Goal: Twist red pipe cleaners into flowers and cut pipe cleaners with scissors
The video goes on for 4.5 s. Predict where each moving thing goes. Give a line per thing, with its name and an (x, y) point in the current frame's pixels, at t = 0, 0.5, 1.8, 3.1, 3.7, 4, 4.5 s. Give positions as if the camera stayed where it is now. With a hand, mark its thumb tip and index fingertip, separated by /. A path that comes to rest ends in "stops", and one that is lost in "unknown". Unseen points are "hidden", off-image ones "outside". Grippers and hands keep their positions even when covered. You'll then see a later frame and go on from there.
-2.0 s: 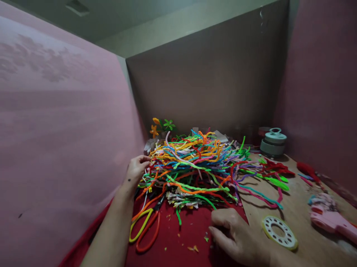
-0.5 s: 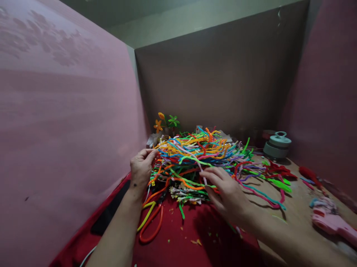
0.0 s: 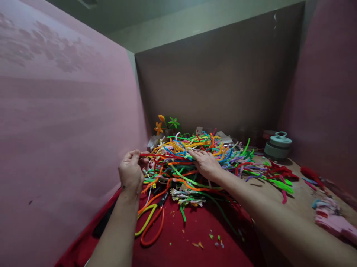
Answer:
red pipe cleaner: (162, 157) hidden (207, 180) (211, 185) (211, 185) (211, 187) (213, 178)
right hand: (194, 161)/(188, 152) (193, 169)/(187, 152) (245, 161)/(240, 158) (264, 162)/(277, 189) (262, 163)/(269, 185) (263, 162)/(264, 177) (257, 165)/(260, 167)

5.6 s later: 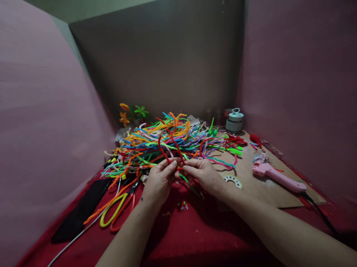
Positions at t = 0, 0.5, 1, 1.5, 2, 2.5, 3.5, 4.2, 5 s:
red pipe cleaner: (178, 154) (170, 159) (170, 158) (168, 159) (166, 164) (165, 163) (169, 158) (170, 165) (173, 164)
left hand: (179, 161)/(180, 159) (180, 167)/(183, 163) (179, 165)/(182, 164) (177, 162)/(180, 162) (161, 154)/(163, 151) (159, 155)/(161, 151) (168, 157)/(170, 155) (171, 158)/(172, 157) (175, 158)/(177, 159)
right hand: (182, 168)/(178, 172) (182, 172)/(177, 179) (179, 172)/(178, 183) (182, 173)/(179, 174) (176, 177)/(180, 181) (177, 176)/(182, 182) (179, 173)/(180, 178) (178, 180)/(182, 184) (178, 179)/(183, 183)

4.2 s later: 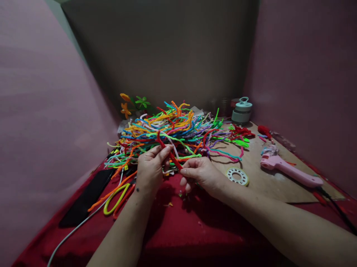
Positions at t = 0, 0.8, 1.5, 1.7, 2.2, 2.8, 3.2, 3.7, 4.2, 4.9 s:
red pipe cleaner: (171, 156) (174, 154) (175, 149) (176, 150) (175, 150) (177, 149) (178, 149) (187, 148) (188, 163) (180, 161)
left hand: (172, 148)/(174, 148) (176, 148)/(179, 150) (184, 157)/(184, 161) (185, 159)/(186, 161) (183, 156)/(182, 161) (184, 154)/(180, 165) (184, 155)/(182, 163) (184, 161)/(186, 156) (184, 165)/(182, 166) (180, 162)/(177, 167)
right hand: (179, 172)/(184, 176) (180, 170)/(184, 175) (182, 165)/(182, 169) (183, 167)/(184, 169) (183, 168)/(185, 170) (184, 166)/(187, 167) (183, 164)/(188, 167) (185, 164)/(189, 166) (184, 168)/(189, 172) (188, 164)/(186, 169)

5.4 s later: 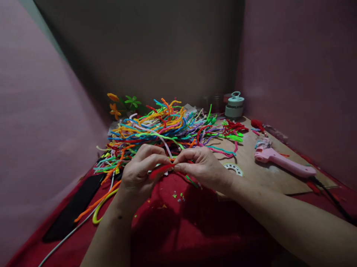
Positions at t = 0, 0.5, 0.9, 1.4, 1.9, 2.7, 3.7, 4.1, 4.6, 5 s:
red pipe cleaner: (168, 167) (175, 155) (175, 152) (176, 156) (172, 162) (173, 158) (176, 159) stops
left hand: (169, 167)/(172, 167) (175, 163)/(174, 164) (171, 159)/(171, 160) (172, 162)/(173, 165) (171, 164)/(171, 168) (173, 157)/(172, 161) (173, 156)/(172, 158) (174, 157)/(174, 160) stops
right hand: (175, 168)/(173, 171) (178, 164)/(177, 171) (177, 163)/(174, 164) (178, 162)/(175, 165) (176, 164)/(171, 165) (177, 159)/(173, 164) (175, 166)/(175, 175) (175, 166)/(175, 175) (174, 168)/(175, 176) (175, 170)/(174, 176)

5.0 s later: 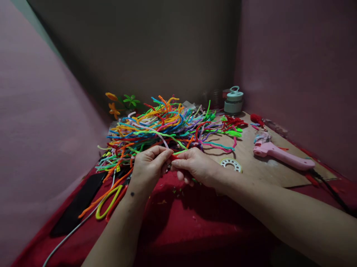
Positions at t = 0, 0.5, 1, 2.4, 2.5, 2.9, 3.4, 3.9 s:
red pipe cleaner: (174, 158) (174, 165) (175, 169) (185, 149) (185, 149) (190, 145) (188, 148) (180, 148)
left hand: (173, 151)/(173, 156) (171, 153)/(168, 159) (173, 154)/(171, 161) (188, 160)/(189, 165) (189, 162)/(190, 167) (180, 163)/(179, 153) (182, 167)/(192, 163) (174, 164)/(179, 160)
right hand: (173, 166)/(172, 172) (173, 154)/(167, 170) (171, 163)/(168, 172) (181, 146)/(180, 149) (181, 146)/(181, 150) (189, 137)/(191, 136) (184, 145)/(186, 144) (176, 153)/(179, 152)

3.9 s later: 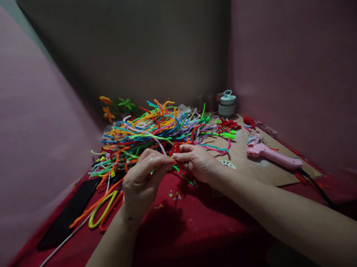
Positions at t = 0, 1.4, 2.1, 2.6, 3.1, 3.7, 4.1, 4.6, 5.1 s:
left hand: (170, 167)/(175, 163) (175, 168)/(175, 171) (175, 165)/(169, 152) (179, 164)/(173, 171) (178, 162)/(174, 166) (181, 169)/(178, 158) (182, 171)/(181, 166) (178, 161)/(174, 157) (177, 163)/(177, 163)
right hand: (172, 156)/(175, 155) (180, 159)/(181, 165) (178, 156)/(181, 158) (176, 158)/(179, 163) (173, 159)/(175, 162) (177, 153)/(181, 155) (178, 151)/(182, 156) (177, 153)/(183, 158) (176, 155)/(179, 155)

